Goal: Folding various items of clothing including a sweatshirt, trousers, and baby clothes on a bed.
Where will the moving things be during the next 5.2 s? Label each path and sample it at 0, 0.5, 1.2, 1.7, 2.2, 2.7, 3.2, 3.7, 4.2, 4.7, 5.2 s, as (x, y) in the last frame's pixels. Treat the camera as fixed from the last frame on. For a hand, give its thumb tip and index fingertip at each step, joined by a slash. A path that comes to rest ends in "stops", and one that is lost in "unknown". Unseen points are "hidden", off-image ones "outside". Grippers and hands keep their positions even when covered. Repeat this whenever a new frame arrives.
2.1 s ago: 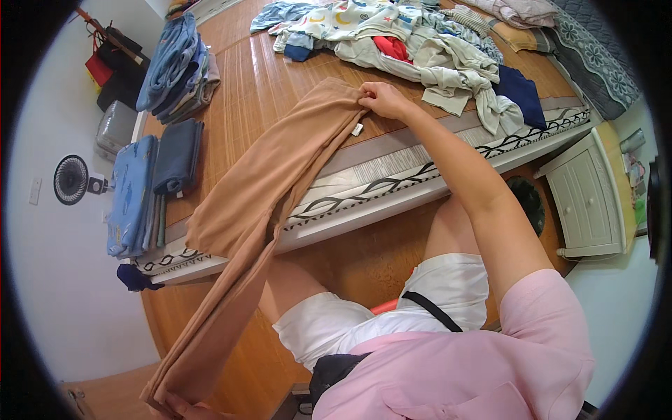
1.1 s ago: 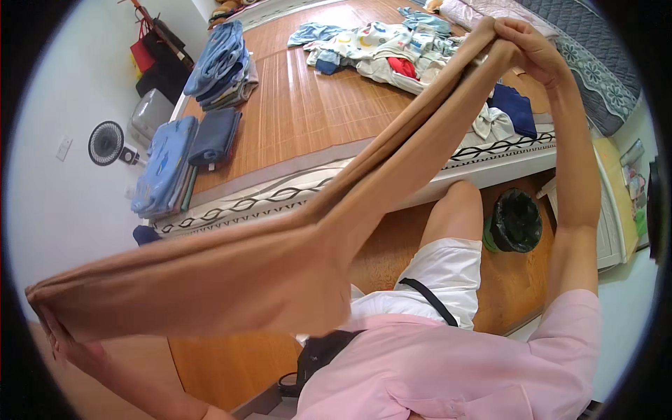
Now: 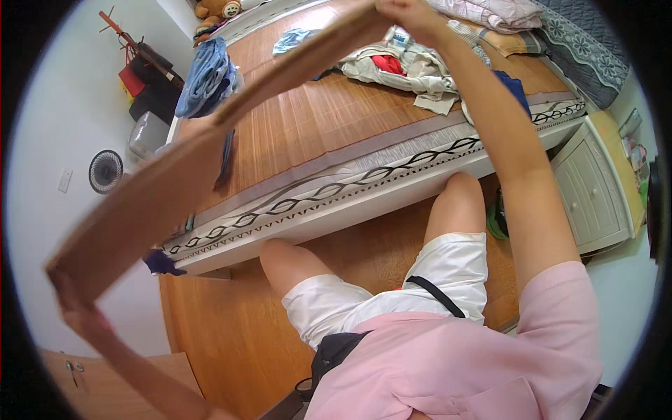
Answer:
tan sweatshirt: (215, 136) (313, 160) (329, 162) (338, 158) (337, 148) (318, 148) (345, 125) (339, 133) (374, 132) (399, 137) (367, 127)
left hand: (59, 277)/(58, 264) (327, 340)/(335, 325) (381, 288)/(382, 283) (276, 157)/(271, 146) (275, 144)/(263, 127) (376, 135)/(368, 112) (375, 53)/(370, 65) (383, 53)/(374, 62) (414, 71)/(402, 82) (423, 96)/(414, 100) (399, 125)/(398, 115)
right hand: (378, 8)/(373, 11) (439, 122)/(437, 124) (405, 81)/(413, 89) (405, 110)/(405, 103) (399, 97)/(401, 84) (424, 99)/(420, 94) (395, 110)/(391, 102) (370, 105)/(367, 101) (430, 117)/(436, 116) (428, 119)/(430, 116) (425, 128)/(426, 117)

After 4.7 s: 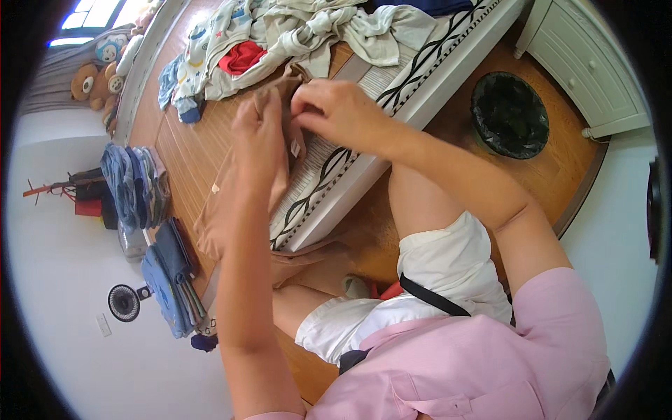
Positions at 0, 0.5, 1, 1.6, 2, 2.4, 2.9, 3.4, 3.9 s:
tan sweatshirt: (281, 173) (222, 225) (262, 217) (239, 210) (294, 184) (224, 204) (223, 273) (257, 203) (263, 179)
left hand: (277, 93)/(277, 98) (268, 163)/(259, 150) (237, 172)/(239, 170) (286, 185)/(280, 179) (223, 184)/(206, 168) (181, 265)/(180, 258) (186, 328)/(185, 322) (194, 235)/(197, 234) (193, 207)/(183, 204)
right hand: (301, 120)/(304, 110) (286, 167)/(275, 154) (330, 141)/(303, 123) (288, 60)/(261, 61) (345, 59)/(331, 58) (307, 7)/(297, 4) (306, 13)/(289, 18) (289, 58)/(283, 59) (288, 45)/(287, 41)

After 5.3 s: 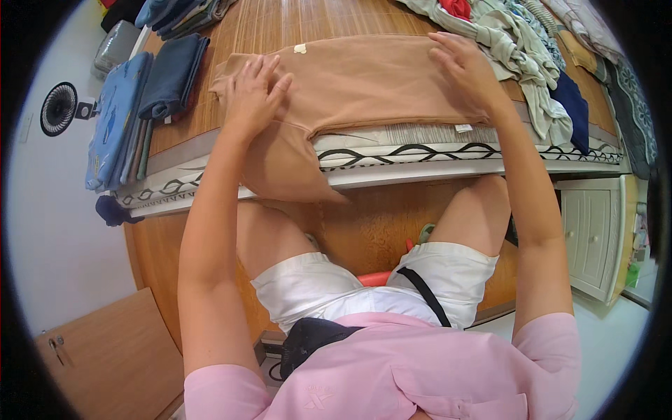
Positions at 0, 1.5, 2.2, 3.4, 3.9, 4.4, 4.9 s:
tan sweatshirt: (341, 89) (304, 81) (284, 80) (283, 106) (283, 104) (300, 108) (299, 116)
left hand: (290, 83)/(279, 62) (278, 187)/(274, 184) (289, 193)/(295, 193) (251, 128)/(248, 139) (250, 129)/(251, 139) (239, 130)/(245, 143) (272, 157)/(261, 157)
right hand: (436, 54)/(433, 35) (336, 203)/(329, 178) (329, 123)/(329, 119) (223, 77)/(243, 76) (226, 75)/(239, 75) (256, 85)/(251, 65) (245, 93)/(247, 68)

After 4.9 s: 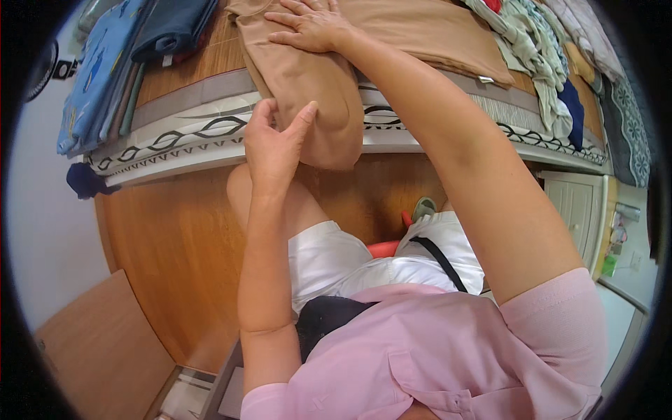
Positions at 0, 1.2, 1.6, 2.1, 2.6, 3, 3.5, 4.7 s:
tan sweatshirt: (336, 68) (310, 85) (315, 91) (346, 58) (368, 56) (418, 64) (327, 42) (381, 36)
left hand: (309, 105)/(289, 106) (342, 202)/(333, 182) (356, 241)/(346, 212) (361, 282)/(357, 251) (370, 323)/(360, 276) (378, 323)/(363, 255) (241, 91)/(252, 85) (275, 51)/(269, 61)

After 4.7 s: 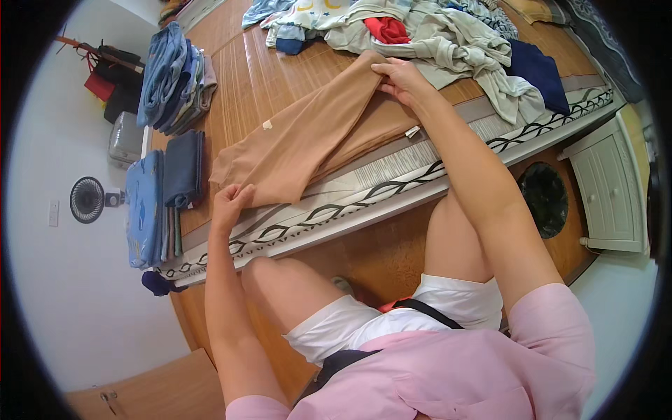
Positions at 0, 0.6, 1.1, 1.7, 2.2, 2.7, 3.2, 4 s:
left hand: (248, 186)/(249, 193) (249, 177)/(236, 178) (288, 173)/(280, 166) (277, 182)/(269, 171) (283, 194)/(271, 170) (298, 190)/(270, 167) (262, 173)/(240, 167) (233, 183)/(232, 185)
right hand: (370, 64)/(369, 61) (370, 63)/(382, 59) (349, 48)/(346, 42) (333, 36)/(324, 28) (362, 54)/(352, 47) (341, 77)/(344, 55) unknown

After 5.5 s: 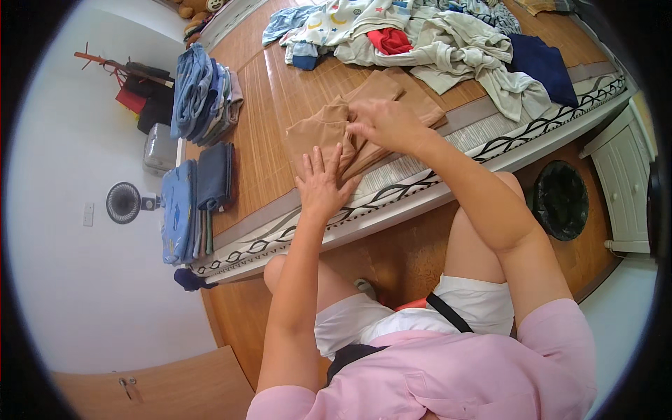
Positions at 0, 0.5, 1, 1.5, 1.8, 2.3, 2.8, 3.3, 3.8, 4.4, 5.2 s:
tan sweatshirt: (357, 126) (353, 131) (331, 157) (361, 143) (360, 134) (364, 148) (362, 152) (366, 148) (350, 142) (319, 138) (208, 168)
left hand: (358, 178)/(339, 146) (314, 162)/(303, 165) (272, 174)/(277, 173) (362, 130)/(346, 122) (402, 136)/(384, 131) (390, 147)/(352, 108) (405, 197)/(391, 159) (345, 143)/(336, 146) (308, 146)/(326, 130) (313, 155)/(318, 151) (199, 192)/(203, 190)
right hand: (350, 133)/(358, 115) (324, 137)/(324, 102) (320, 188)/(317, 150) (335, 212)/(326, 171) (343, 219)/(344, 198) (367, 152)/(374, 148) (355, 125)/(349, 110) (373, 127)/(383, 101) (362, 112)/(354, 128) (341, 119)/(347, 103) (348, 142)/(356, 118)

